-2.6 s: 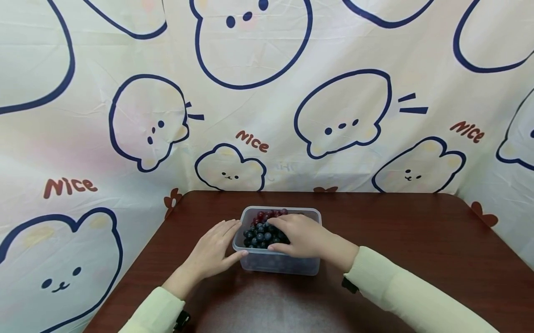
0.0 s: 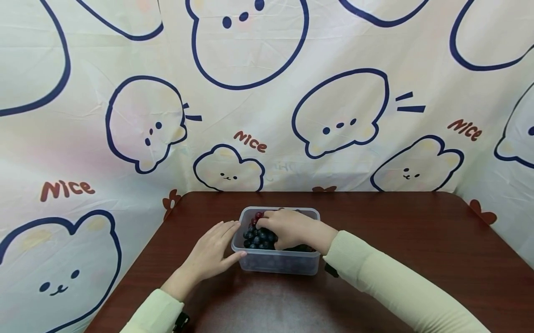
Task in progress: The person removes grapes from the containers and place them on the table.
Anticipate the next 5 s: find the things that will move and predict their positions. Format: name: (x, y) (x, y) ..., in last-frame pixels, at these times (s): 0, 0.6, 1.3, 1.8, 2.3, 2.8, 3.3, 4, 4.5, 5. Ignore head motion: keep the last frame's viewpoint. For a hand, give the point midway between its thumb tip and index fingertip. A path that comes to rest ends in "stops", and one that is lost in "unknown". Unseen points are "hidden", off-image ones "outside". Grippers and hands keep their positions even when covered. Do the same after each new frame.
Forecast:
right hand: (261, 237) (263, 237) (263, 232) (261, 231) (261, 233) (262, 237) (261, 233) (262, 230) (262, 227) (265, 224)

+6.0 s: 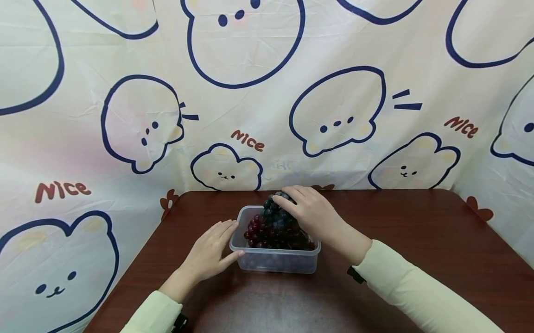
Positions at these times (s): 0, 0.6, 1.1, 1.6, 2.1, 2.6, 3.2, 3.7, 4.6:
dark blue grape bunch: (285, 216) (294, 207) (306, 204) (325, 193) (337, 189) (342, 192) (343, 194) (341, 197) (341, 202)
right hand: (277, 202) (288, 196) (301, 193) (321, 181) (336, 180) (338, 183) (337, 187) (333, 192) (333, 196)

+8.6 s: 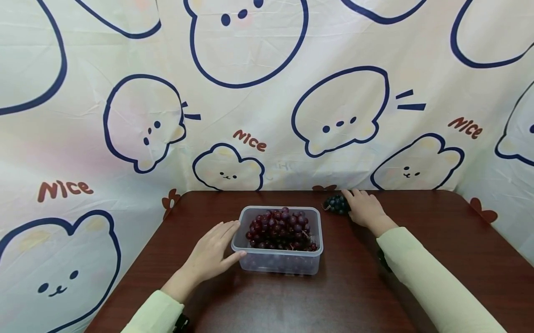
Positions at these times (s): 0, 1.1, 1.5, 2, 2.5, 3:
right hand: (341, 201) (336, 195) (327, 194) (312, 195) (295, 203) (278, 214)

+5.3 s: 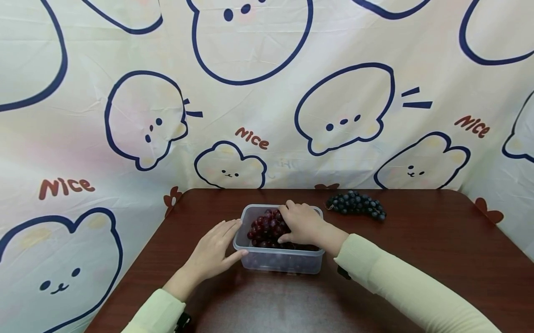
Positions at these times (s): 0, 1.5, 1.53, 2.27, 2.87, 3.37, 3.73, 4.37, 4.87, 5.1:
purple-red grape bunch: (279, 224) (279, 225) (279, 224) (279, 224) (280, 223) (280, 222) (281, 217) (288, 207) (295, 199) (300, 197)
right hand: (273, 225) (277, 225) (277, 225) (275, 223) (274, 219) (273, 212) (277, 207) (285, 203) (295, 191) (300, 188)

